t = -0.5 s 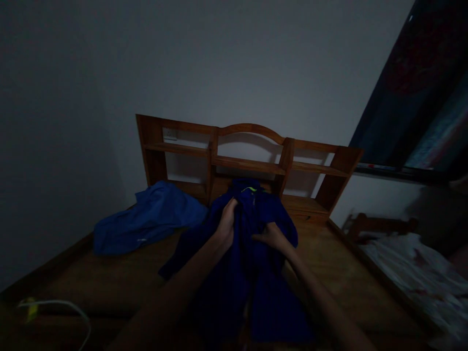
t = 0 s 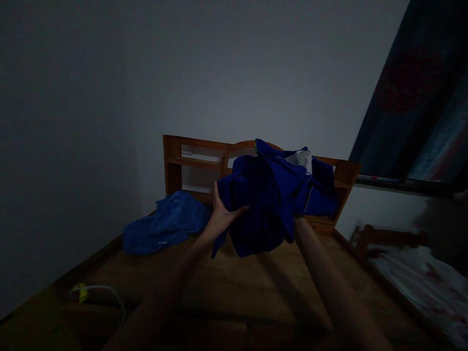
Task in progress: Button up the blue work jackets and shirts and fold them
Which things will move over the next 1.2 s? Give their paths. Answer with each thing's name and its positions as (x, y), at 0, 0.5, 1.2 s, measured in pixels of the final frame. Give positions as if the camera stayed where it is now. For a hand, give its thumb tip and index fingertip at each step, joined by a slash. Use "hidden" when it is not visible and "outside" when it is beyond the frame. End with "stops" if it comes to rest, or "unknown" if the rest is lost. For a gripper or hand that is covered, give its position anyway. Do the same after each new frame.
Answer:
dark blue work jacket with reflective stripes: (269, 197) (225, 211) (175, 226)

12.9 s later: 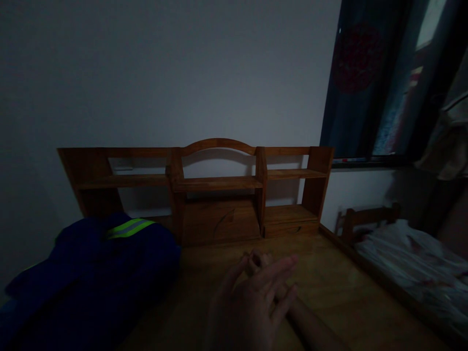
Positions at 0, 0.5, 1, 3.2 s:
dark blue work jacket with reflective stripes: (99, 273) (99, 273) (71, 327) hidden
left hand: (260, 271)/(285, 261) (179, 227)/(180, 225) (68, 263)/(31, 278) (190, 124)/(190, 124)

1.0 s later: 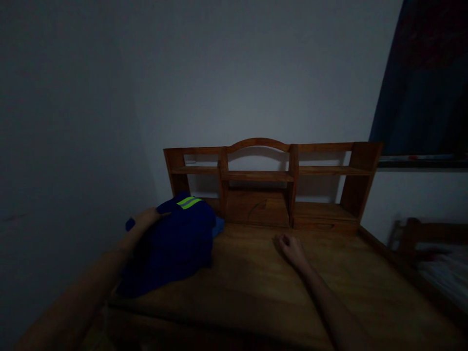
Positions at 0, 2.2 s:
dark blue work jacket with reflective stripes: (174, 244) (222, 193)
left hand: (172, 212)/(159, 215) (239, 134)/(239, 134)
right hand: (280, 238)/(280, 243) (289, 190)/(304, 162)

